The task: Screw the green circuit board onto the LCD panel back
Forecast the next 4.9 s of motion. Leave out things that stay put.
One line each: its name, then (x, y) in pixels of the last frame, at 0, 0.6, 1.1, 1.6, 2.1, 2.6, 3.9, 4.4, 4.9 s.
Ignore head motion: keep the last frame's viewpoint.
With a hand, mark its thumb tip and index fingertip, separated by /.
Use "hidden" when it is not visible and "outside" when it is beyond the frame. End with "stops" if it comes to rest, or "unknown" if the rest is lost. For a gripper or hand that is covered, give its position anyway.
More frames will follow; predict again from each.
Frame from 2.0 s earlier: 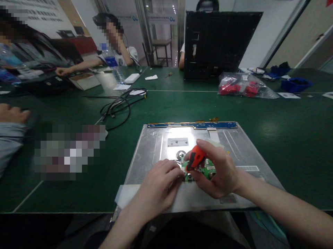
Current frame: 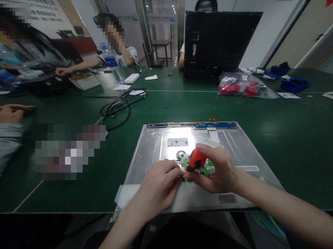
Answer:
right hand: (189, 174)/(197, 144) (192, 168)/(197, 142) (195, 172)/(198, 144) (191, 171)/(200, 145) (195, 168)/(196, 141) (193, 173)/(196, 140) (189, 172)/(199, 147) (194, 168)/(197, 144) (195, 169)/(194, 143)

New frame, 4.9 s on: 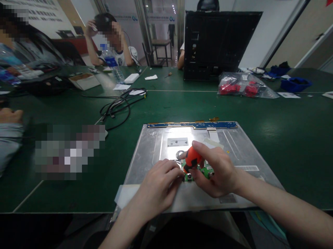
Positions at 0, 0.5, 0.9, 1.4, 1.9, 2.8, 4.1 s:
right hand: (194, 169)/(193, 143) (188, 170)/(195, 146) (189, 173)/(194, 143) (189, 171)/(195, 140) (187, 172)/(188, 144) (192, 168)/(199, 137) (184, 179)/(195, 143)

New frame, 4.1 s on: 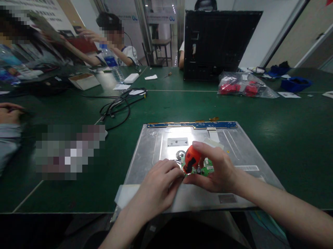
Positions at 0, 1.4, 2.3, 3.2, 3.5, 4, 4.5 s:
right hand: (184, 179)/(195, 143) (192, 166)/(194, 138) (194, 170)/(196, 139) (190, 172)/(196, 139) (189, 170)/(197, 140) (188, 172)/(196, 140) (191, 169)/(197, 138)

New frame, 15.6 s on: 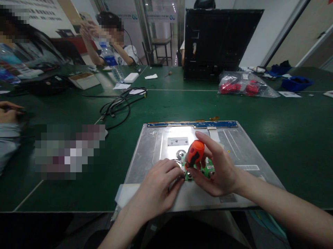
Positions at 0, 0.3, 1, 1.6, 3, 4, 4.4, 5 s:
right hand: (191, 170)/(197, 133) (187, 170)/(194, 137) (186, 176)/(194, 135) (188, 173)/(194, 130) (191, 169)/(197, 129) (186, 169)/(195, 126) (188, 170)/(193, 128) (192, 170)/(195, 132)

